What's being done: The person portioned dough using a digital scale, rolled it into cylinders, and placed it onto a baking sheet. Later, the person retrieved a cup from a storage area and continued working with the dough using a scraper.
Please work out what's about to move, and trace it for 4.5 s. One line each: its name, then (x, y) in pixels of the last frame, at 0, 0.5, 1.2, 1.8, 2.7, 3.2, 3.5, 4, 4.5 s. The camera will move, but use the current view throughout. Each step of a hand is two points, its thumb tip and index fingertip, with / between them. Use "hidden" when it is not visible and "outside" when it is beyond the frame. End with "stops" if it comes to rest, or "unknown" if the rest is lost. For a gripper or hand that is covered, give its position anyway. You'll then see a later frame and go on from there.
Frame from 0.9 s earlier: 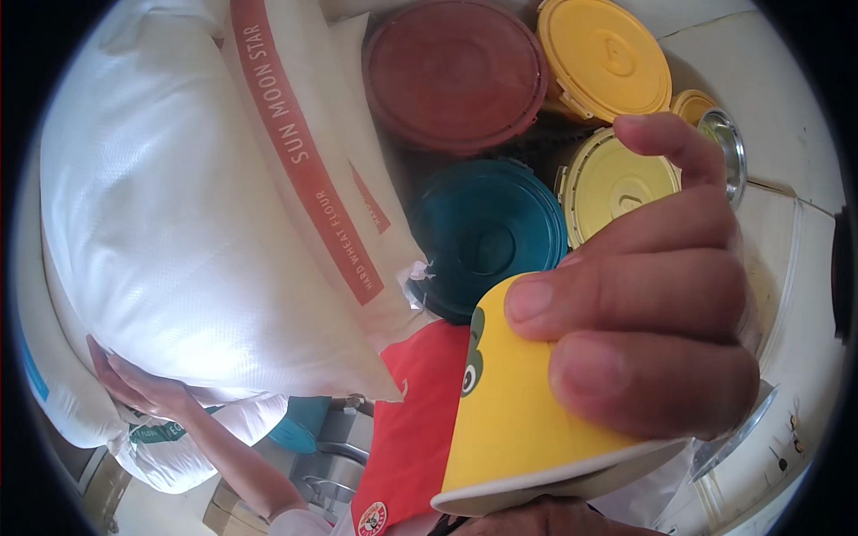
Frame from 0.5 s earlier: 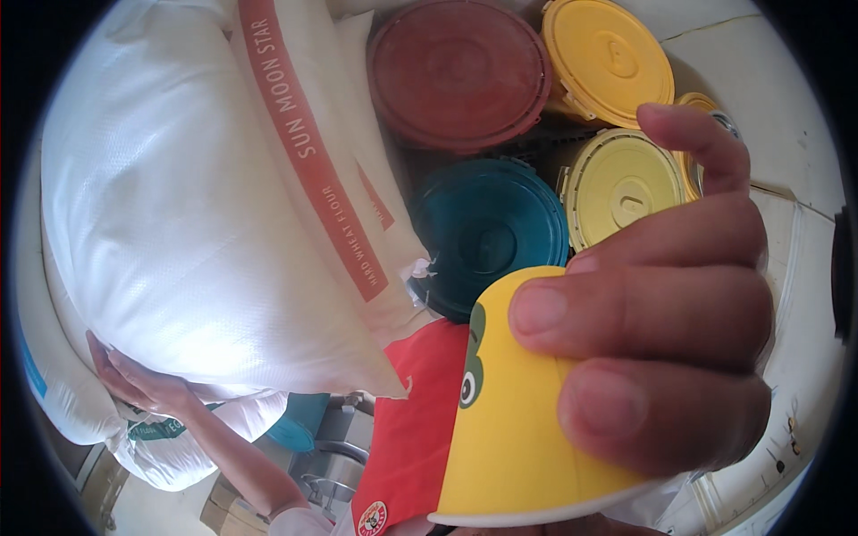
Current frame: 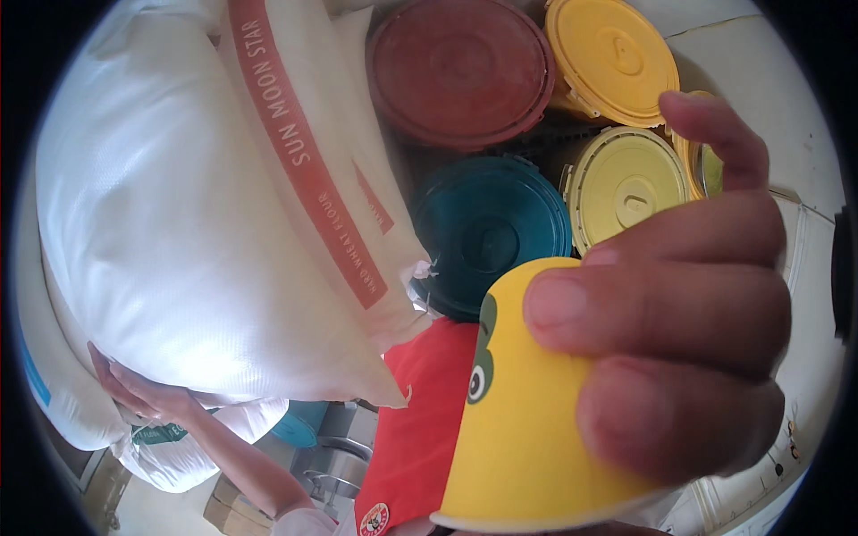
yellow paper cup: (550, 399) (428, 107) (408, 90) (436, 125) (436, 125) hidden hidden hidden hidden
left hand: (111, 370)/(95, 344) (114, 371)/(97, 344) (124, 383)/(100, 353) (128, 418)/(100, 398) outside outside outside (621, 469)/(621, 464) (621, 462)/(619, 459)
right hand: (539, 421)/(600, 327) (457, 145)/(457, 85) (406, 107)/(418, 77) (508, 325)/(537, 311) (459, 459)/(456, 455) (486, 472)/(482, 468) (503, 482)/(500, 480) (597, 481)/(602, 484) (649, 474)/(650, 473)

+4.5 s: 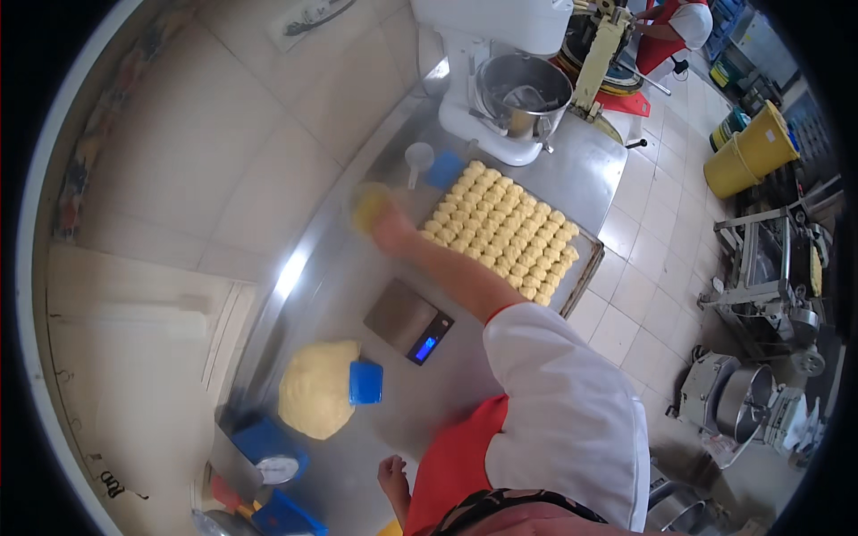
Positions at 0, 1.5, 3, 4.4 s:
blue dough scraper: (365, 382) (366, 383) (325, 428) (360, 405)
strip of dough: hidden hidden (346, 424) (380, 446)
left hand: (395, 458)/(397, 458) (371, 434)/(369, 431) (349, 436)/(336, 439) (398, 425)/(383, 419)
right hand: (381, 233)/(380, 224) (391, 388)/(353, 378) (332, 429)/(319, 419) (358, 405)/(346, 387)

